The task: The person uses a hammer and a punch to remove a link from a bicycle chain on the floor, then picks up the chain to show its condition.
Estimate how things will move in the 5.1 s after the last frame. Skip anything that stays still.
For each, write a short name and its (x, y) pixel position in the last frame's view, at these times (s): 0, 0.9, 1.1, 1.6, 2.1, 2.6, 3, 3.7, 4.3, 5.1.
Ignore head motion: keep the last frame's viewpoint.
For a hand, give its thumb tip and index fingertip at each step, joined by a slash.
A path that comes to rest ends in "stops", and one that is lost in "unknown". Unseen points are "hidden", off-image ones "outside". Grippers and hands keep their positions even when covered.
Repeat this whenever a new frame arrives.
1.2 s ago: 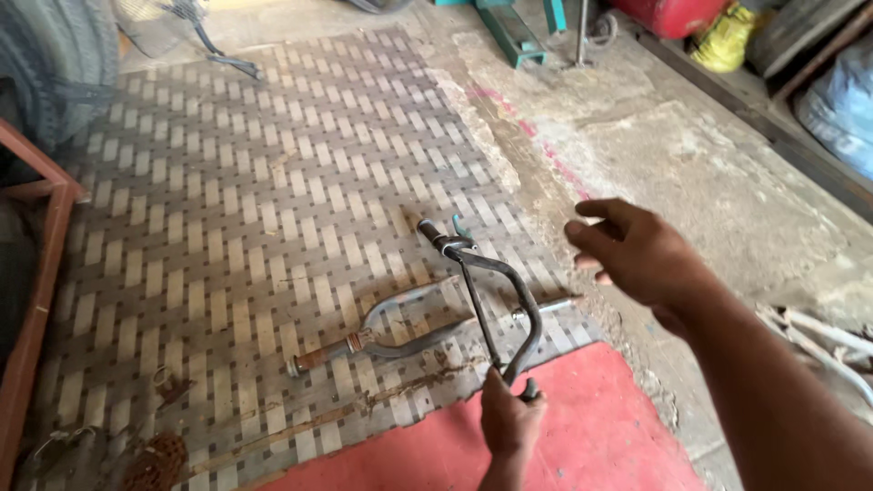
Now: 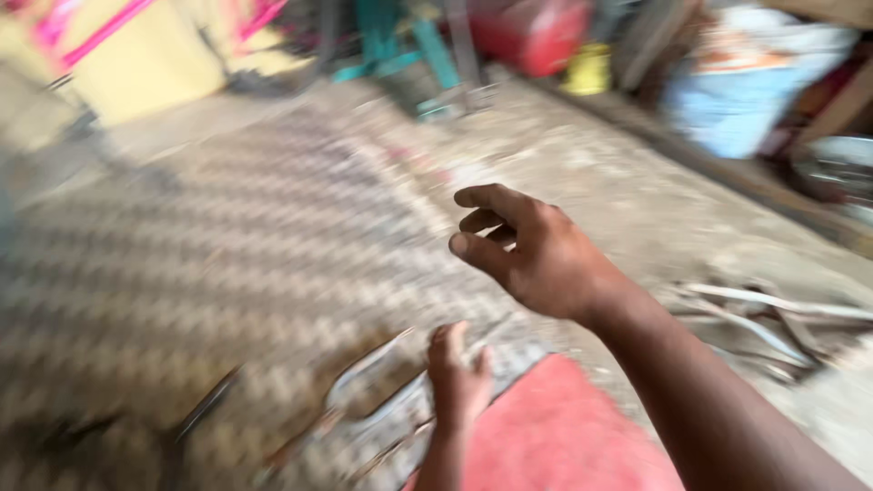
left hand: (490, 347)/(463, 323) outside outside outside outside outside outside outside outside outside
right hand: (457, 241)/(463, 198) outside outside outside outside outside outside outside outside outside

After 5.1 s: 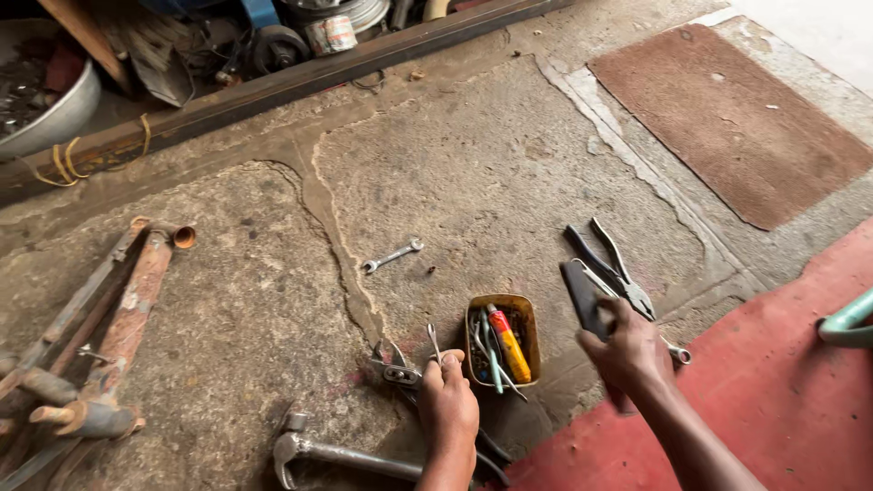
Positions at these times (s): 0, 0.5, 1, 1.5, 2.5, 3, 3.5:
larger open-end wrench: (434, 342) (437, 363) (463, 377) (373, 454) (337, 446) hidden hidden
yellow tub of nuts and bolts: (502, 342) (488, 335) (735, 340) (677, 361) (677, 361) (677, 361) hidden
yellow tube and thin tools bunch: (505, 345) (495, 327) hidden hidden hidden hidden hidden
flat metal file: (591, 314) (502, 307) (765, 304) hidden hidden hidden hidden
small open-end wrench: (393, 255) (393, 255) (393, 255) (393, 255) hidden hidden (498, 308)
steel claw hammer: (349, 460) (349, 460) (349, 460) (349, 460) (359, 447) (375, 366) (477, 344)
red-handled groove-joint pliers: (408, 382) (408, 382) (408, 382) (408, 382) (408, 382) (487, 347) hidden
left hand: (447, 358)/(463, 359) (454, 370)/(466, 366) (465, 391)/(466, 393) (369, 470)/(373, 451) (311, 461)/(326, 443) (371, 400)/(362, 393) (162, 382)/(106, 354)
right hand: (583, 338)/(600, 300) (474, 359)/(521, 280) (726, 344)/(777, 300) (424, 275)/(416, 254) (404, 380)/(420, 367) (474, 362)/(490, 335) (475, 322)/(493, 297)

